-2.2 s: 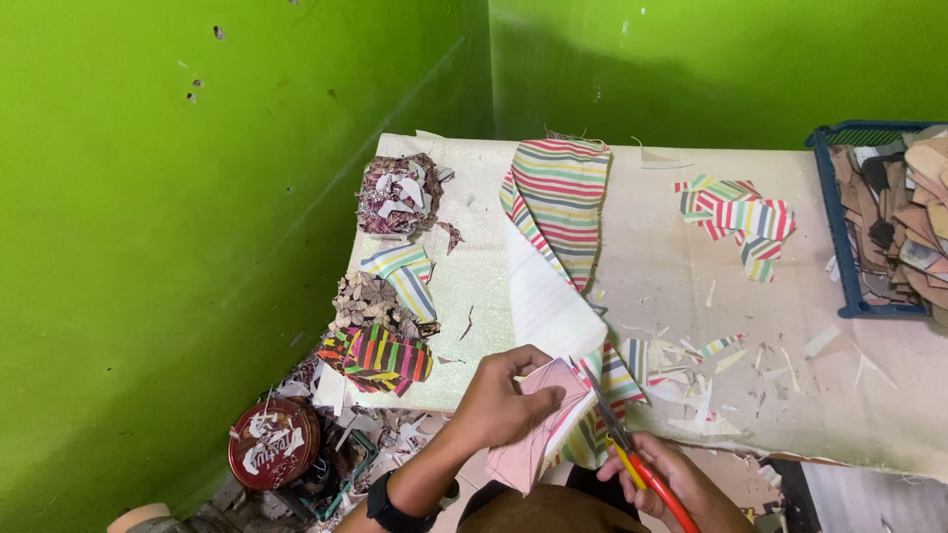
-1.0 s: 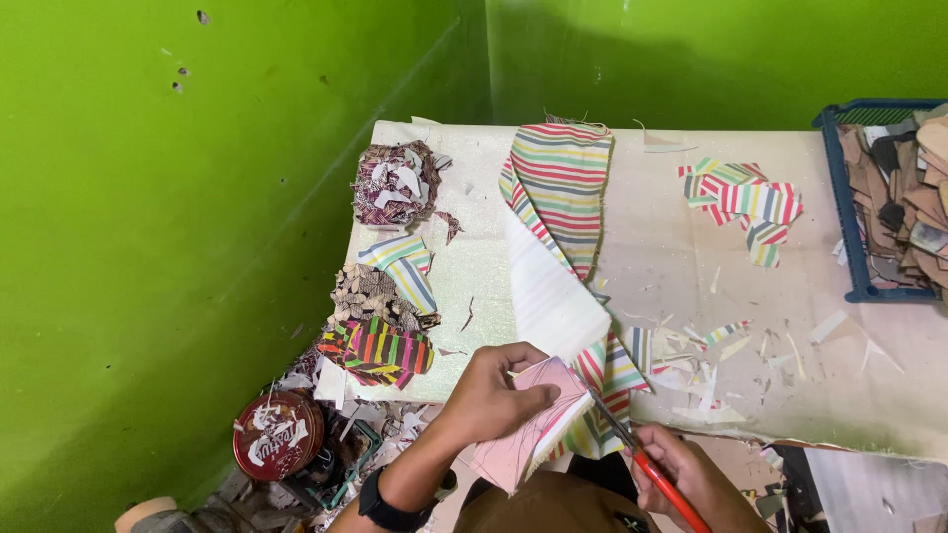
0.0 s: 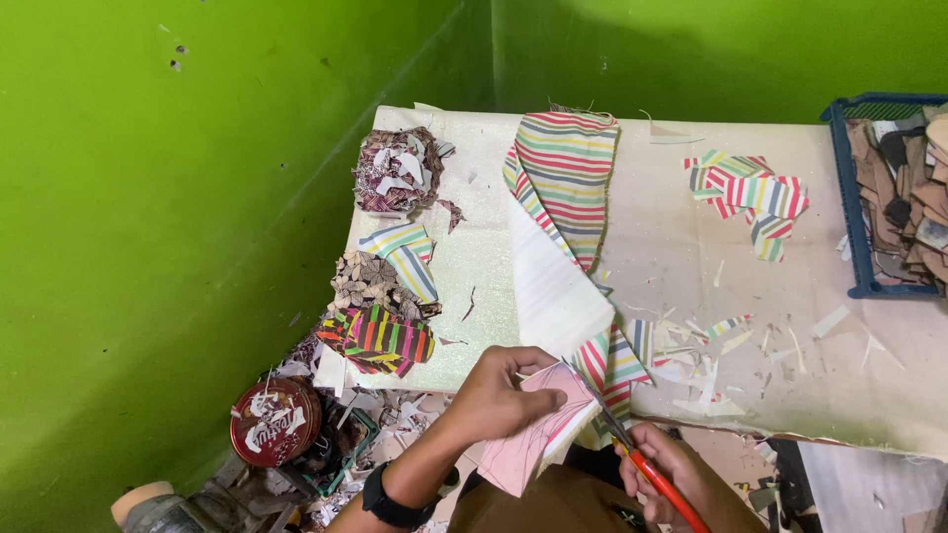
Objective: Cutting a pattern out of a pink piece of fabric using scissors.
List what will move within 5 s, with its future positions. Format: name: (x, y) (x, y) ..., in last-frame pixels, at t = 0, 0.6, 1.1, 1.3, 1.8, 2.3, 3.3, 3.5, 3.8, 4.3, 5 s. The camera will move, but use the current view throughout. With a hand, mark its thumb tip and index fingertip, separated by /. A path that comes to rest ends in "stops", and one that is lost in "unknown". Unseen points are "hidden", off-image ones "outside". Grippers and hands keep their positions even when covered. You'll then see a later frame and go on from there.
red-handled scissors: (627, 443) (625, 446) (624, 448) (621, 448) (625, 450) (664, 424) (772, 371) (793, 359) (816, 347) (804, 335) (781, 332)
pink pattern piece backed with striped fabric: (538, 426) (534, 433) (536, 442) (538, 448) (543, 456) (585, 434) (715, 347) (733, 340) (755, 332) (748, 329) (726, 328)
left hand: (561, 398)/(565, 382) (558, 404)/(563, 387) (564, 415)/(565, 396) (566, 420)/(566, 402) (574, 429)/(572, 411) (596, 399)/(595, 382) (724, 311)/(705, 291) (736, 304)/(718, 288) (753, 322)/(755, 317) (772, 346)/(769, 332) (756, 353)/(744, 337)
right hand: (645, 433)/(627, 457) (636, 461)/(620, 455) (643, 529)/(619, 451) (630, 528)/(610, 446) (640, 526)/(620, 449) (655, 459)/(665, 431) (737, 394)/(754, 371) (761, 382)/(778, 359) (787, 372)/(802, 351) (785, 362)/(797, 343) (768, 358)/(780, 341)

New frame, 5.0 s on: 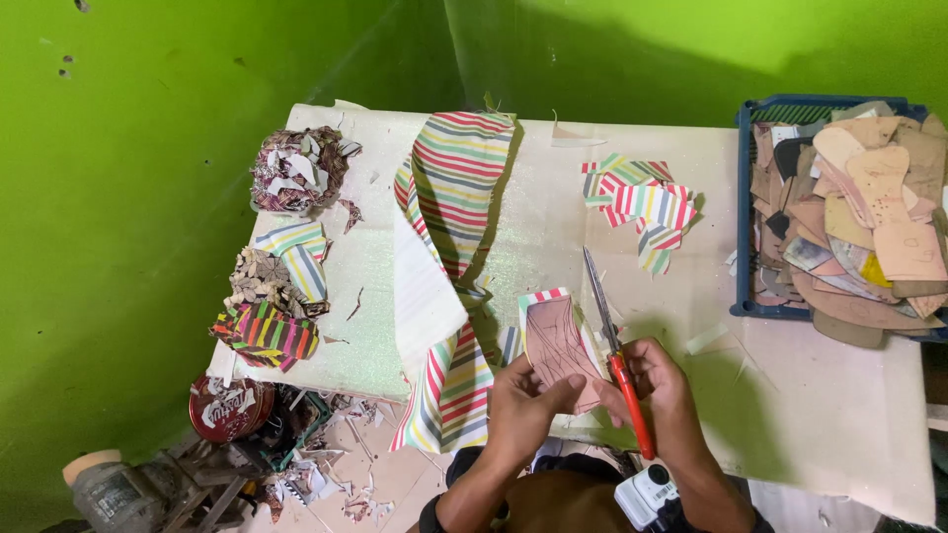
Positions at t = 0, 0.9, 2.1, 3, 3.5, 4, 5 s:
red-handled scissors: (616, 357) (629, 385) (599, 388) (576, 390) (579, 391) (581, 390) (600, 381)
pink pattern piece backed with striped fabric: (560, 349) (527, 302) (526, 301) (496, 308) (502, 311) (503, 314) (509, 322)
left hand: (576, 378)/(574, 360) (558, 322)/(544, 302) (556, 310)/(539, 295) (528, 318)/(508, 305) (531, 323)/(515, 309) (532, 326)/(514, 309) (539, 340)/(524, 322)
right hand: (597, 382)/(615, 366) (611, 421)/(606, 367) (586, 425)/(583, 366) (557, 438)/(576, 404) (562, 440)/(575, 395) (562, 439)/(576, 389) (584, 429)/(585, 387)

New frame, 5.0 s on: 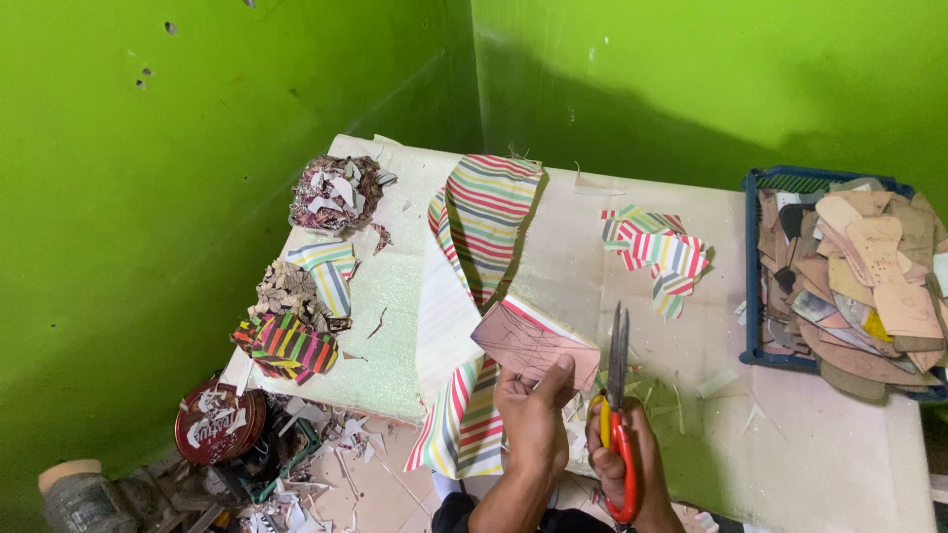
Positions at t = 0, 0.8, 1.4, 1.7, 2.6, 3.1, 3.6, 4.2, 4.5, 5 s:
red-handled scissors: (616, 410) (629, 455) (637, 446) (637, 445) (631, 452) (622, 461) (611, 464) (606, 462) (607, 456) (603, 444)
pink pattern piece backed with striped fabric: (535, 342) (536, 355) (564, 359) (565, 355) (559, 367) (553, 380) (553, 396) stops
left hand: (564, 360)/(549, 344) (557, 382)/(547, 355) (583, 386)/(575, 359) (583, 384)/(576, 360) (579, 394)/(571, 375) (574, 407)/(566, 385) (570, 425)/(564, 400) (567, 439)/(560, 407) (568, 439)/(564, 408) (568, 433)/(528, 374)
right hand: (601, 453)/(599, 417) (629, 515)/(625, 463) (635, 496)/(630, 464) (638, 498)/(631, 455) (640, 498)/(627, 472) (628, 522)/(623, 480) (621, 530)/(606, 480) (611, 527)/(599, 473) (615, 462)/(605, 464) (609, 498)/(599, 452)

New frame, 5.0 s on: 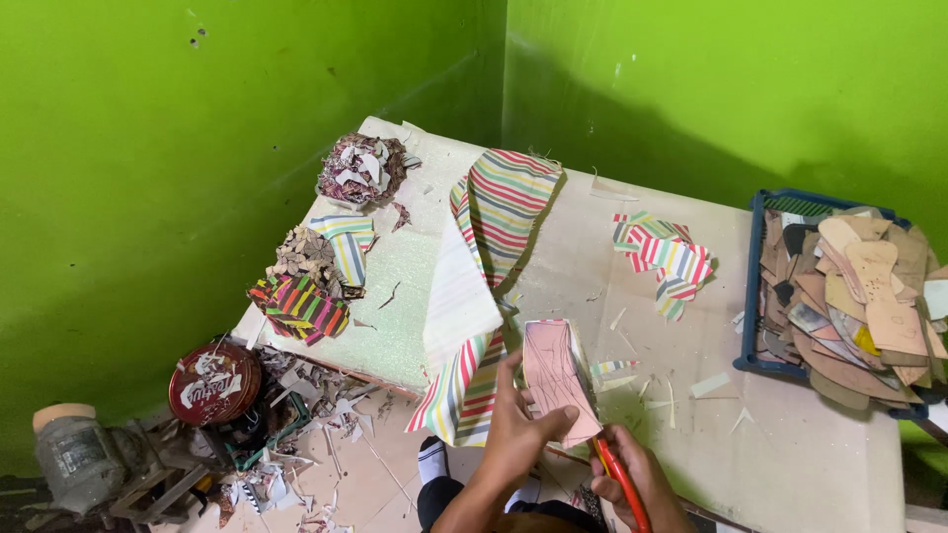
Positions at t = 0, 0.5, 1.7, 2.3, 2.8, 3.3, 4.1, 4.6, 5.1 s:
left hand: (572, 410)/(537, 354) (573, 407)/(551, 361) (553, 363)/(521, 321) (541, 358)/(535, 343) (532, 357)/(533, 350) (538, 359)/(533, 343) (538, 359)/(545, 356) (542, 364)/(548, 361) (528, 358)/(534, 355)

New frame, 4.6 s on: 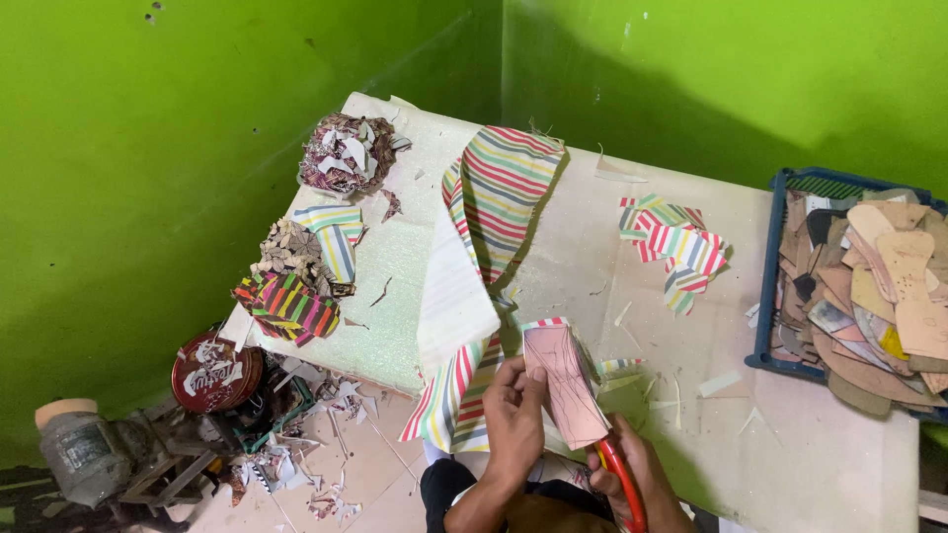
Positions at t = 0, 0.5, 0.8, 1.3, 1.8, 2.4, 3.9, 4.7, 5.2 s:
red-handled scissors: (604, 438) (599, 438) (639, 422) (625, 403) (623, 418) (587, 452) (497, 465) (496, 477) (482, 468)
pink pattern piece backed with striped fabric: (564, 382) (553, 374) (549, 363) (574, 387) (573, 399) (520, 383) (445, 399) (441, 406) (434, 406)
left hand: (540, 370)/(547, 366) (526, 365)/(532, 360) (521, 356)/(525, 347) (557, 370)/(556, 362) (561, 366)/(565, 358) (507, 344)/(516, 340) (441, 358)/(449, 364) stops
right hand: (602, 479)/(586, 429) (613, 494)/(593, 439) (622, 469)/(616, 421) (595, 421)/(612, 399) (598, 443)/(614, 422) (590, 492)/(582, 467) (462, 466)/(496, 426) (463, 479)/(491, 429) (445, 478)/(482, 414)

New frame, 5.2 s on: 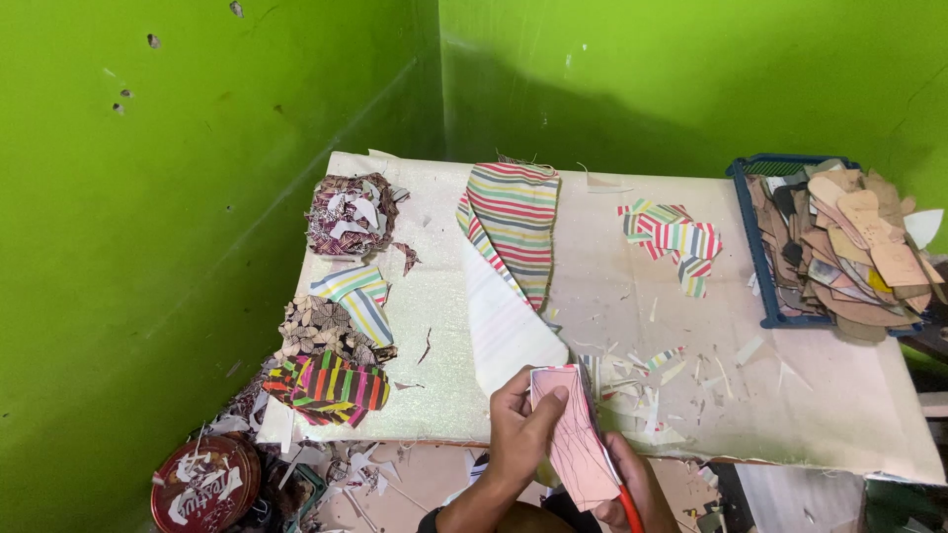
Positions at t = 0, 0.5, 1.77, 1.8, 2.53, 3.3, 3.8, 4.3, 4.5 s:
red-handled scissors: (619, 483) (623, 474) (618, 461) (618, 462) (624, 478) (624, 475) (633, 431) (631, 446) (630, 442)
pink pattern piece backed with striped fabric: (573, 434) (579, 425) (576, 401) (577, 401) (589, 410) (587, 406) (585, 401) (597, 408) (599, 410)
left hand: (560, 389)/(568, 388) (565, 382)/(572, 380) (563, 364)/(568, 362) (564, 364)/(568, 362) (577, 370)/(580, 374) (573, 365)/(568, 381) (571, 363)/(570, 371) (586, 366)/(589, 367) (590, 370)/(593, 372)
right hand: (604, 503)/(581, 431) (611, 497)/(585, 436) (615, 504)/(595, 434) (615, 504)/(596, 434) (625, 470)/(604, 445) (613, 500)/(601, 435) (635, 482)/(613, 437) (635, 477)/(606, 421) (635, 475)/(609, 419)

